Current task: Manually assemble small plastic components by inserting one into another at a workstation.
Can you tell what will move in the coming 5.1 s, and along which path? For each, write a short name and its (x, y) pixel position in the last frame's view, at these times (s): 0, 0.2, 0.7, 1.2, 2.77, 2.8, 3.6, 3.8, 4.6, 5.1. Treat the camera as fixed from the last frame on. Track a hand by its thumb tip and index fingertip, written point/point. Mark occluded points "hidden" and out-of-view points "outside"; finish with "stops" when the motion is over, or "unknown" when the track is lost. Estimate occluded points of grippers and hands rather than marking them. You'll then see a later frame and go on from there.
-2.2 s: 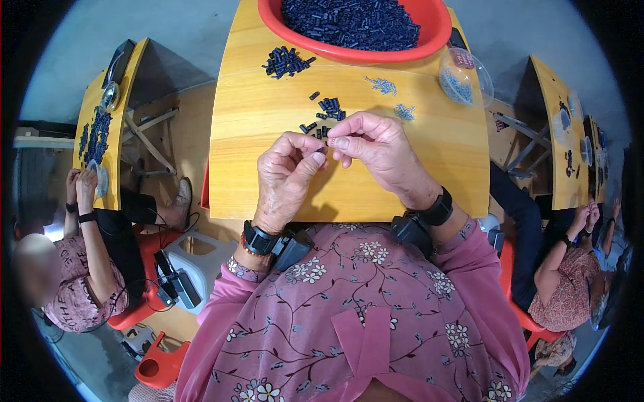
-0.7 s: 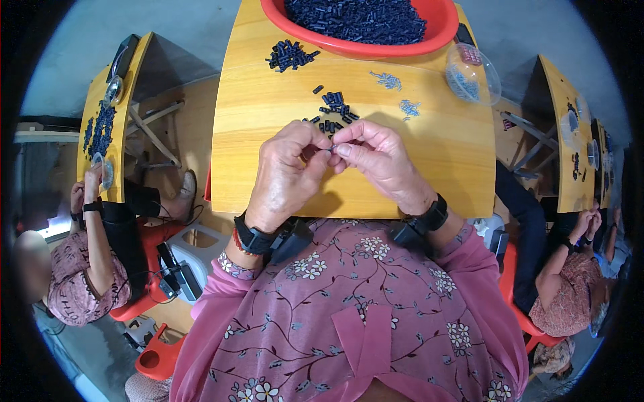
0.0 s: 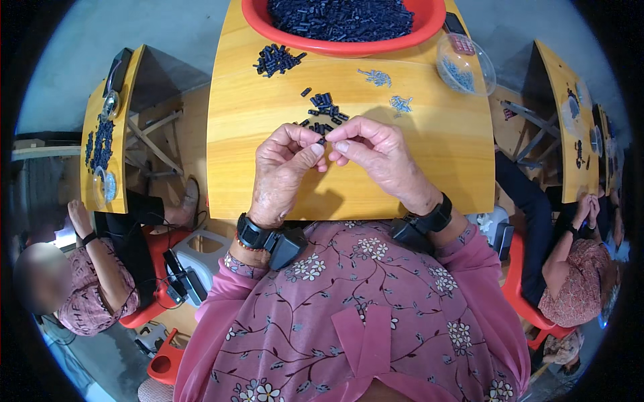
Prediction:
small dark blue plastic sleeve: (322, 142) (320, 146) (319, 149) (323, 153) (277, 151) (277, 151) (285, 151) (285, 152) (309, 145) (306, 148)
tiny silver pin: hidden hidden hidden hidden (340, 118) (335, 118) (302, 141) (300, 140) (310, 137) hidden
left hand: (320, 147)/(316, 142) (317, 151)/(314, 145) (319, 154)/(313, 147) (320, 158)/(313, 154) (279, 153)/(276, 148) (278, 153)/(274, 148) (286, 155)/(283, 149) (285, 155)/(283, 149) (307, 152)/(301, 149) (307, 154)/(301, 152)
right hand: (341, 145)/(335, 138) (333, 144)/(329, 139) (333, 150)/(332, 146) (331, 150)/(327, 145) (354, 129)/(347, 123) (353, 126)/(346, 119) (313, 140)/(310, 137) (308, 140)/(308, 136) (320, 135)/(318, 135) (315, 143)/(317, 145)

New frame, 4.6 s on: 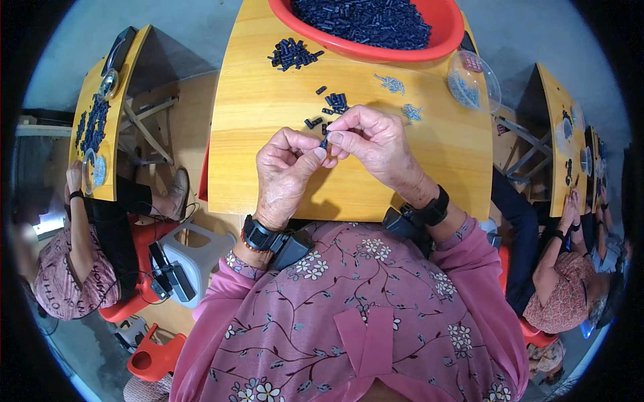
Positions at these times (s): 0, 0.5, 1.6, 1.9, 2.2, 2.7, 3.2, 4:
small dark blue plastic sleeve: (324, 144) (322, 147) (328, 147) (332, 151) (334, 152) (337, 147) (337, 141) (338, 150)
left hand: (321, 150)/(315, 147) (321, 152)/(315, 150) (324, 150)/(319, 150) (328, 155)/(324, 152) (332, 156)/(328, 153) (328, 150)/(327, 151) (329, 145)/(325, 143) (335, 155)/(335, 159)
right hand: (336, 134)/(334, 134) (331, 142)/(333, 144) (342, 147)/(337, 143) (342, 146)/(341, 147) (342, 147)/(343, 149) (344, 151)/(342, 147) (335, 162)/(334, 136) (337, 168)/(333, 148)

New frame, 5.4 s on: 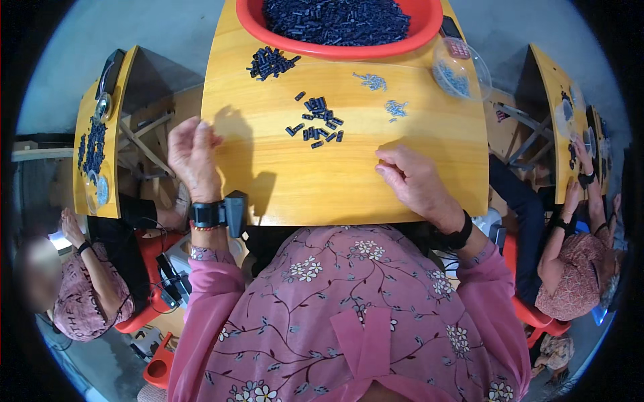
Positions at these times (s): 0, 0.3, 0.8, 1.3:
left hand: (203, 124)/(197, 120) (167, 159)/(161, 155) (187, 151)/(171, 146) (306, 156)/(282, 125)
right hand: (379, 172)/(382, 158) (379, 167)/(382, 157) (368, 153)/(368, 133) (340, 135)/(331, 106)

